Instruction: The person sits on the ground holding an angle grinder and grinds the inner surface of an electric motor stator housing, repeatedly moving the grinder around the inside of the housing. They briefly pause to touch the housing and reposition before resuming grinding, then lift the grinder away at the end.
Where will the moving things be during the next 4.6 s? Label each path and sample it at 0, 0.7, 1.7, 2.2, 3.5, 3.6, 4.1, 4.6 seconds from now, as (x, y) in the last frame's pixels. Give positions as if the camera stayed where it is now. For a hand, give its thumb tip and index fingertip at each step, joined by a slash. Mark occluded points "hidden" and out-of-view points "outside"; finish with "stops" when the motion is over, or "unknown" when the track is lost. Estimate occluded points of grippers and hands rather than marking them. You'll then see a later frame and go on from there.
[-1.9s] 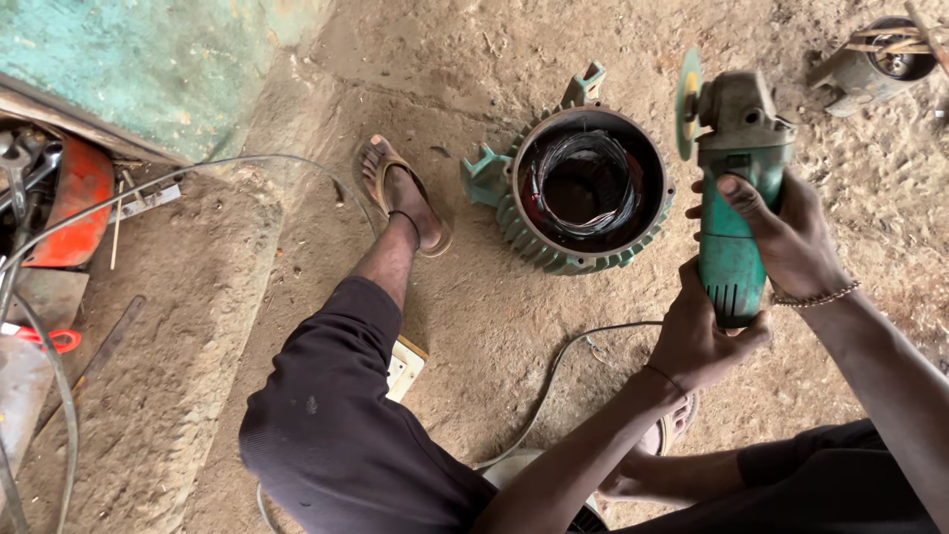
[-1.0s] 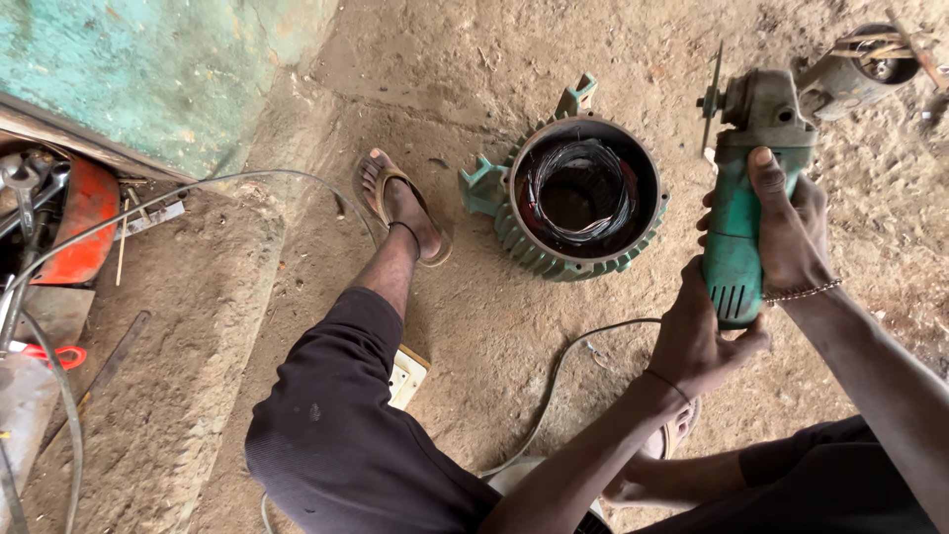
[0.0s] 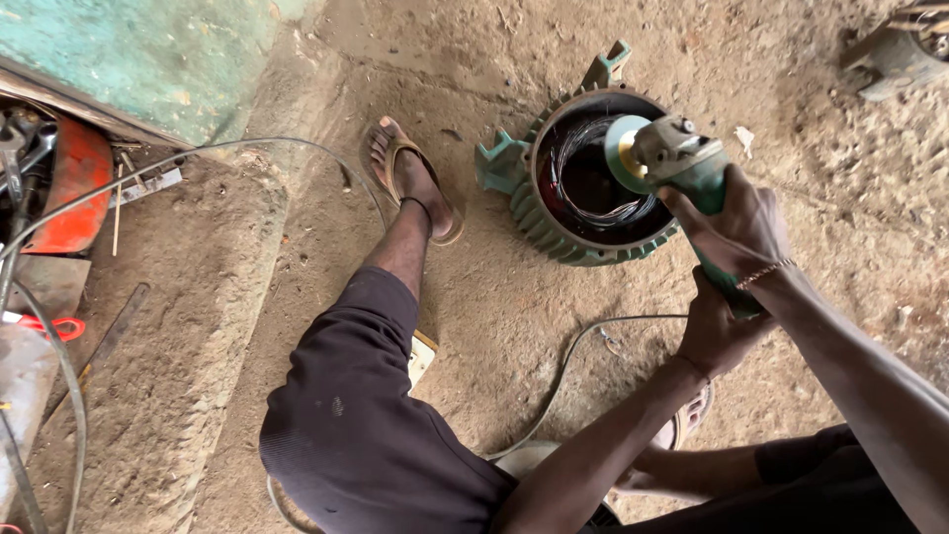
green angle grinder: (703, 196) (669, 181) (674, 195) (669, 192) (660, 192) stops
left hand: (787, 314)/(728, 262) (776, 240)/(764, 226) (796, 249)/(784, 221) (791, 241)/(773, 220) (779, 241)/(750, 212) stops
right hand: (664, 200)/(709, 196) (636, 205)/(683, 175) (638, 221)/(680, 176) (633, 220)/(673, 167) (626, 221)/(670, 176) (625, 222)/(671, 182) (624, 223)/(669, 180) (621, 221)/(664, 176)

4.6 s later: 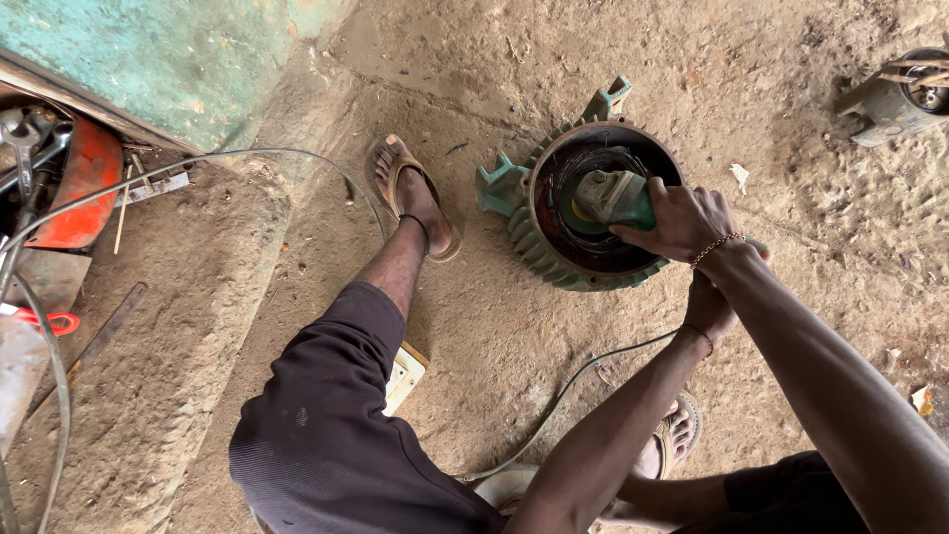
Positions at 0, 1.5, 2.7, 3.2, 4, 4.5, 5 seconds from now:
green angle grinder: (648, 208) (647, 208) (641, 208) (640, 209) (633, 215) (629, 210) (626, 212)
left hand: (772, 258)/(745, 228) (776, 262)/(735, 231) (764, 261)/(734, 233) (753, 255)/(737, 234) (733, 248)/(749, 246) (740, 238)/(740, 230) (718, 225)/(728, 228)
right hand: (614, 234)/(658, 191) (614, 235)/(659, 187) (606, 234)/(650, 187) (605, 236)/(649, 193) (601, 241)/(642, 195) (596, 234)/(638, 196) (593, 236)/(632, 192)

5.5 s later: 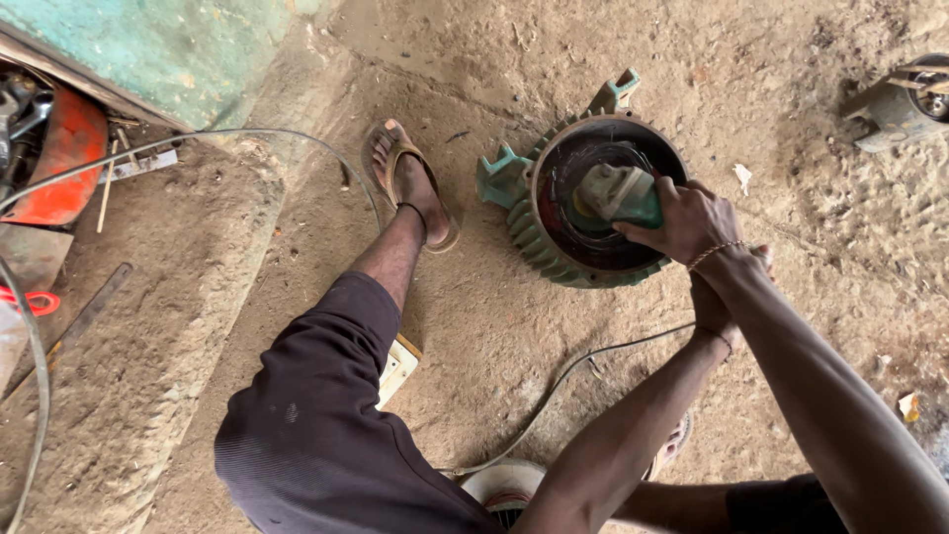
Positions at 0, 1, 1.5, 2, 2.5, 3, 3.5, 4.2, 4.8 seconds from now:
green angle grinder: (652, 206) (652, 209) (650, 209) (650, 209) (650, 208) (652, 207) (659, 207) (644, 219) (837, 313)
left hand: (775, 249)/(757, 245) (735, 239)/(768, 233) (763, 244)/(754, 241) (767, 235)/(771, 247) (768, 235)/(774, 239) (726, 225)/(771, 227) (733, 249)/(776, 237) (742, 259)/(761, 245) (710, 429)/(729, 390)
right hand: (614, 232)/(661, 181) (614, 231)/(659, 182) (616, 235)/(659, 176) (615, 235)/(657, 173) (614, 235)/(659, 173) (614, 236)/(660, 173) (615, 238)/(661, 182) (610, 248)/(654, 191) (796, 319)/(856, 308)

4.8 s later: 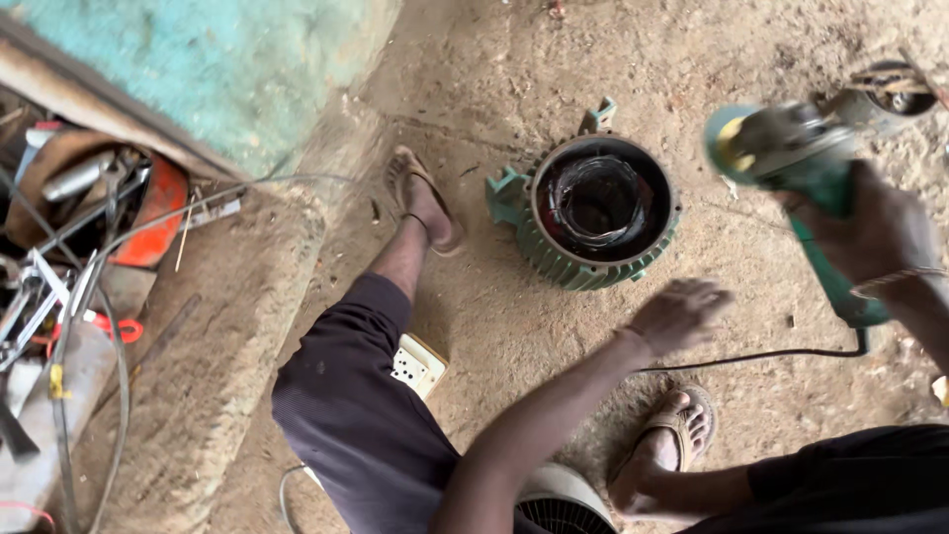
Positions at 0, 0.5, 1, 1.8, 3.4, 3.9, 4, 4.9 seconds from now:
green angle grinder: (819, 200) hidden hidden outside outside outside outside outside
green finned motor stator housing: (599, 211) (599, 211) (599, 211) (620, 203) (666, 229) (710, 218) (718, 211) (845, 128)
left hand: (728, 335)/(740, 293) (722, 303)/(740, 282) (541, 154)/(522, 134) (549, 193)/(542, 187) (768, 306)/(755, 293) (714, 303)/(710, 298) (711, 309)/(715, 302) outside
right hand: (783, 210)/(837, 198) (697, 251)/(704, 256) (672, 287)/(683, 293) (711, 214)/(708, 215) outside unknown

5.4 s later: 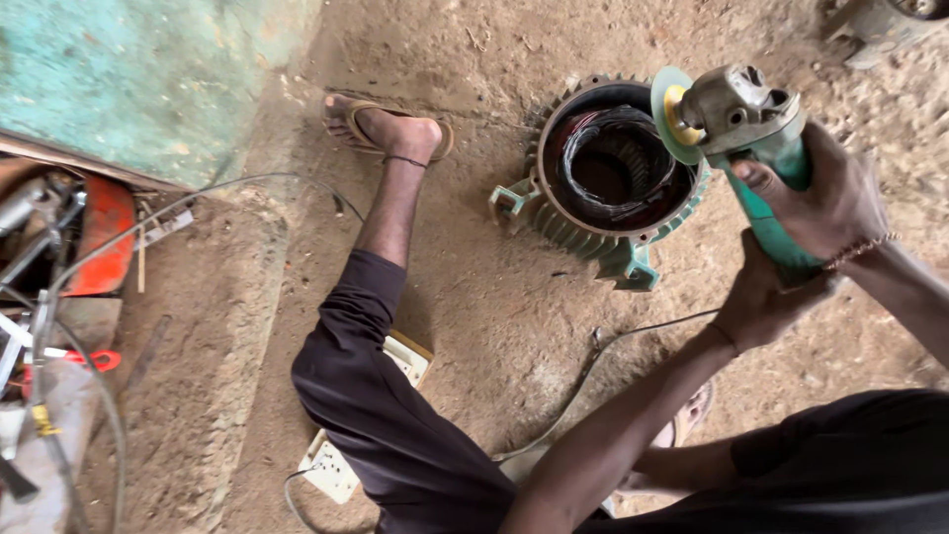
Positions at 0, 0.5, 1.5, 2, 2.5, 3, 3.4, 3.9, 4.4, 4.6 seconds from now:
green angle grinder: (767, 168) (773, 176) (880, 154) (724, 176) (697, 178) (691, 175) (693, 172) (694, 168) stops
left hand: (830, 282)/(790, 241) (820, 306)/(779, 239) (875, 335)/(803, 247) (846, 275)/(791, 241) (815, 253)/(788, 237) (794, 235)/(779, 229) (809, 235)/(786, 227) (805, 224)/(774, 211) stops
right hand: (746, 184)/(800, 186) (766, 182)/(755, 131) (932, 134)/(861, 136) (679, 203)/(730, 162) (661, 201)/(717, 166) (651, 196)/(710, 147) (654, 196)/(712, 141) (651, 190)/(712, 150) (653, 188)/(709, 139) (652, 188)/(710, 140)

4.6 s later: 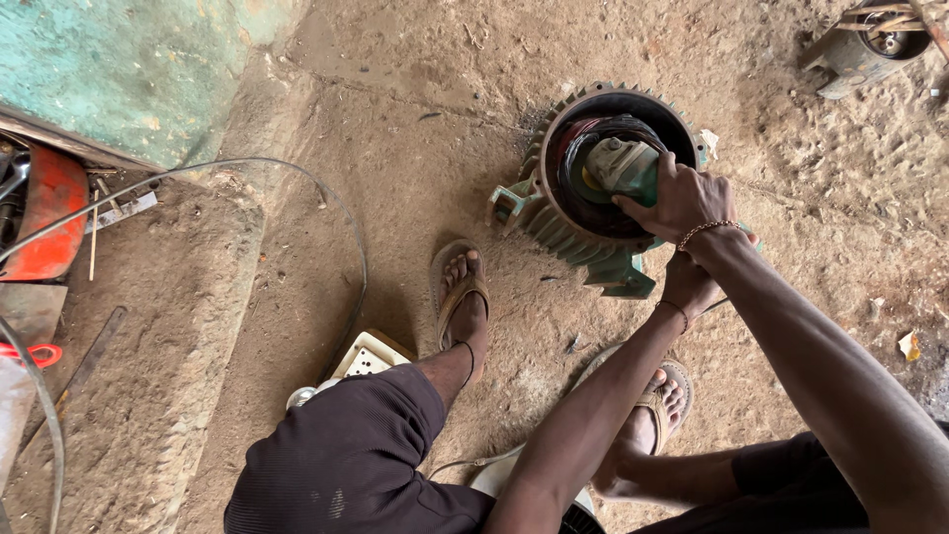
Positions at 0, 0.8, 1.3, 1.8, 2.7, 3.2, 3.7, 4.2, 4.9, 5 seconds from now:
left hand: (747, 239)/(725, 226) (753, 238)/(730, 225) (752, 239)/(735, 226) (763, 243)/(740, 232) (768, 244)/(739, 230) (770, 243)/(742, 235) (766, 241)/(741, 232) (766, 235)/(747, 217) (763, 237)/(743, 228) (762, 240)/(741, 233)

